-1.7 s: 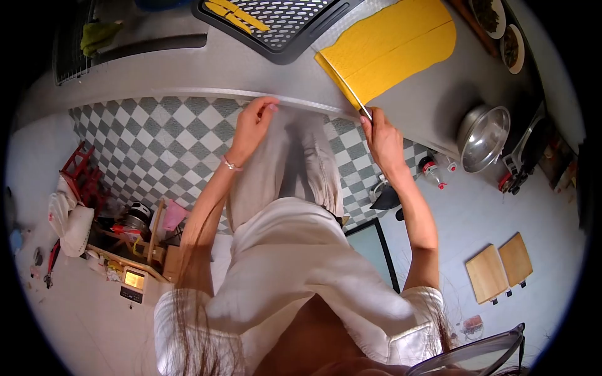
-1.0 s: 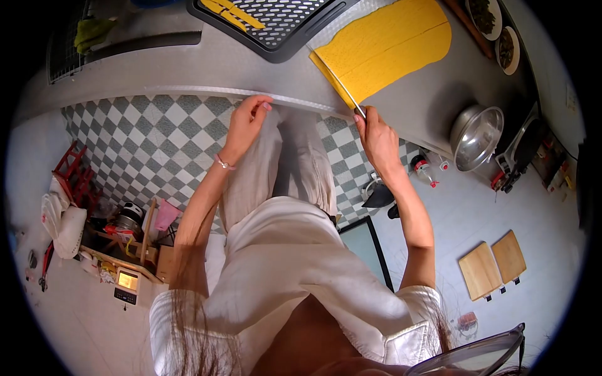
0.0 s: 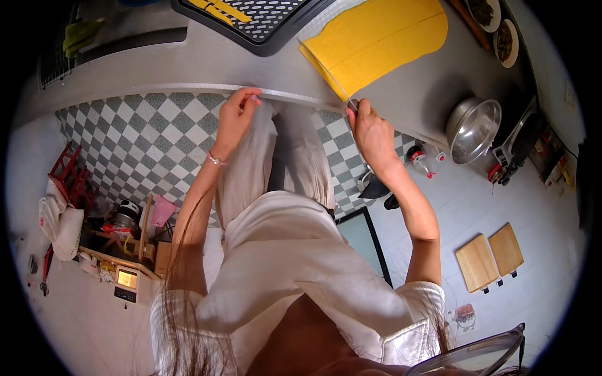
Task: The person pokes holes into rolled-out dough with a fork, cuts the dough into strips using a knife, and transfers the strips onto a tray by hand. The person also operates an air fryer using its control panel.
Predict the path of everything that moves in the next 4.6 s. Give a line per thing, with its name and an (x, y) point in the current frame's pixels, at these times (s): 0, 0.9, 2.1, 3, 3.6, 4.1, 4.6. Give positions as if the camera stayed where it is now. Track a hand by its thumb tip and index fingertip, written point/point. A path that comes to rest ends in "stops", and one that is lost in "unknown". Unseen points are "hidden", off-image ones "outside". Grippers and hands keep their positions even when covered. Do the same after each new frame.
kitchen knife with wooden handle: (335, 82) (336, 84) (336, 87) (339, 93) (390, 118) (434, 92) (434, 88)
left hand: (252, 98)/(258, 93) (253, 97)/(258, 91) (253, 96)/(257, 91) (252, 93)/(256, 91) (284, 79)/(285, 71) (308, 56)/(300, 49) (323, 88)/(327, 82)
right hand: (347, 110)/(361, 113) (347, 110)/(361, 113) (349, 114)/(361, 112) (351, 119)/(362, 115) (392, 147)/(400, 141) (424, 114)/(434, 114) (421, 107)/(434, 110)

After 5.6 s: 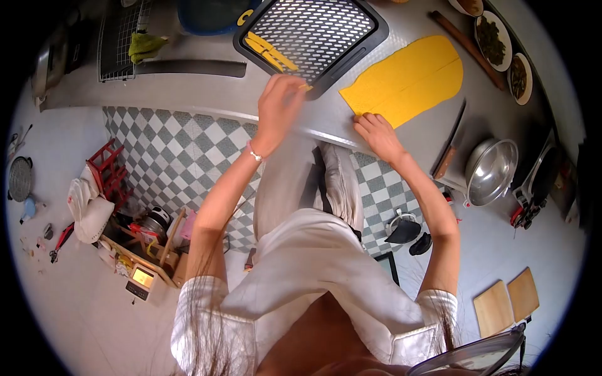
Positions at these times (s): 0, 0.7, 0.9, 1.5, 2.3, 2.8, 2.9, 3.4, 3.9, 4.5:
yellow dough strip: (301, 86) (282, 39) (274, 34) (266, 31) stops
yellow dough strip: (358, 116) (370, 126) (366, 111) (324, 70) (294, 61) (296, 56) (295, 56) (291, 55) (292, 55) (280, 49)
left hand: (302, 90)/(301, 82) (276, 36)/(275, 33) (264, 26)/(262, 25) (250, 28)/(249, 19) (280, 59)/(285, 53) (284, 58)/(286, 52) (282, 56)/(285, 52) (273, 56)/(276, 48) (252, 65)/(256, 55) (247, 29)/(243, 21)
right hand: (362, 134)/(357, 127) (374, 144)/(373, 137) (368, 119)/(366, 113) (315, 67)/(308, 56) (297, 65)/(299, 60) (301, 57)/(303, 56) (301, 57)/(303, 56) (300, 59)/(302, 57) (302, 60)/(302, 57) (275, 39)/(281, 32)

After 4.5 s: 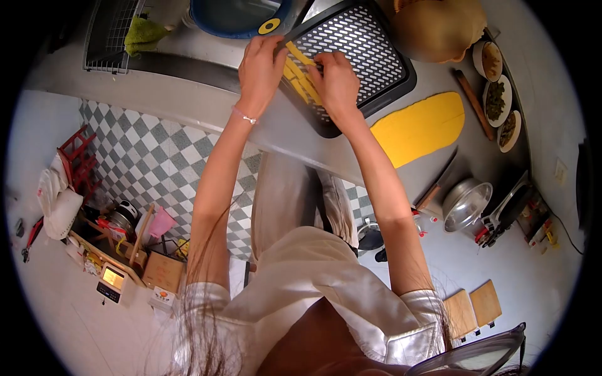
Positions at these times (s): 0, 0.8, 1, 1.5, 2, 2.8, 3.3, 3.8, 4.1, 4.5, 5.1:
yellow dough strip: (299, 54) (299, 58) (299, 60) (298, 59) (298, 60) hidden hidden hidden hidden (286, 51) (286, 51)
yellow dough strip: (313, 83) hidden hidden hidden hidden (320, 89) (318, 86) (330, 95) (331, 96) (324, 91) (325, 88)
left hand: (284, 51)/(281, 39) (288, 48)/(286, 43) (290, 48)/(288, 43) (285, 48)/(284, 44) (277, 68)/(287, 52) (299, 75)/(316, 65) (298, 73)/(312, 66) (297, 73)/(312, 67) (298, 72)/(314, 65) (313, 89)/(322, 79) (311, 82)/(320, 77)
right hand: (310, 70)/(318, 64) (310, 69)/(316, 67) (310, 71)/(315, 68) (309, 71)/(313, 68) (312, 70)/(314, 67) (326, 100)/(334, 94) (322, 97)/(330, 95) (336, 100)/(341, 96) (334, 99)/(338, 98) (332, 96)/(329, 94) (333, 96)/(336, 94)

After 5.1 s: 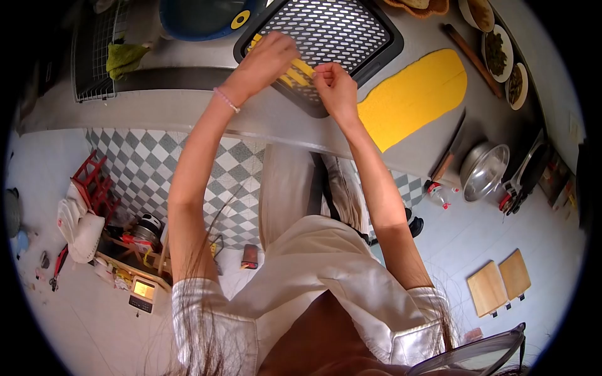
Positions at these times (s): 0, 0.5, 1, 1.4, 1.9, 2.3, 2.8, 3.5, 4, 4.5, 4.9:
kitchen knife with wooden handle: (452, 144) (452, 144) (452, 144) (452, 144) (452, 144) (452, 144) (454, 138) (388, 142) (381, 138) (377, 137) (376, 137)
left hand: (287, 63)/(295, 57) (287, 63)/(296, 54) (285, 60)/(291, 55) (285, 60)/(292, 55) (288, 66)/(299, 60) (219, 68)/(223, 55) (306, 152)/(313, 145) (343, 134)/(349, 126) stops
right hand: (315, 73)/(318, 71) (313, 75)/(315, 71) (311, 74)/(313, 72) (319, 80)/(321, 75) (366, 109)/(365, 103) (429, 161)/(441, 158) (445, 151)/(457, 150) (391, 160)/(397, 160) (385, 154)/(390, 155) stops

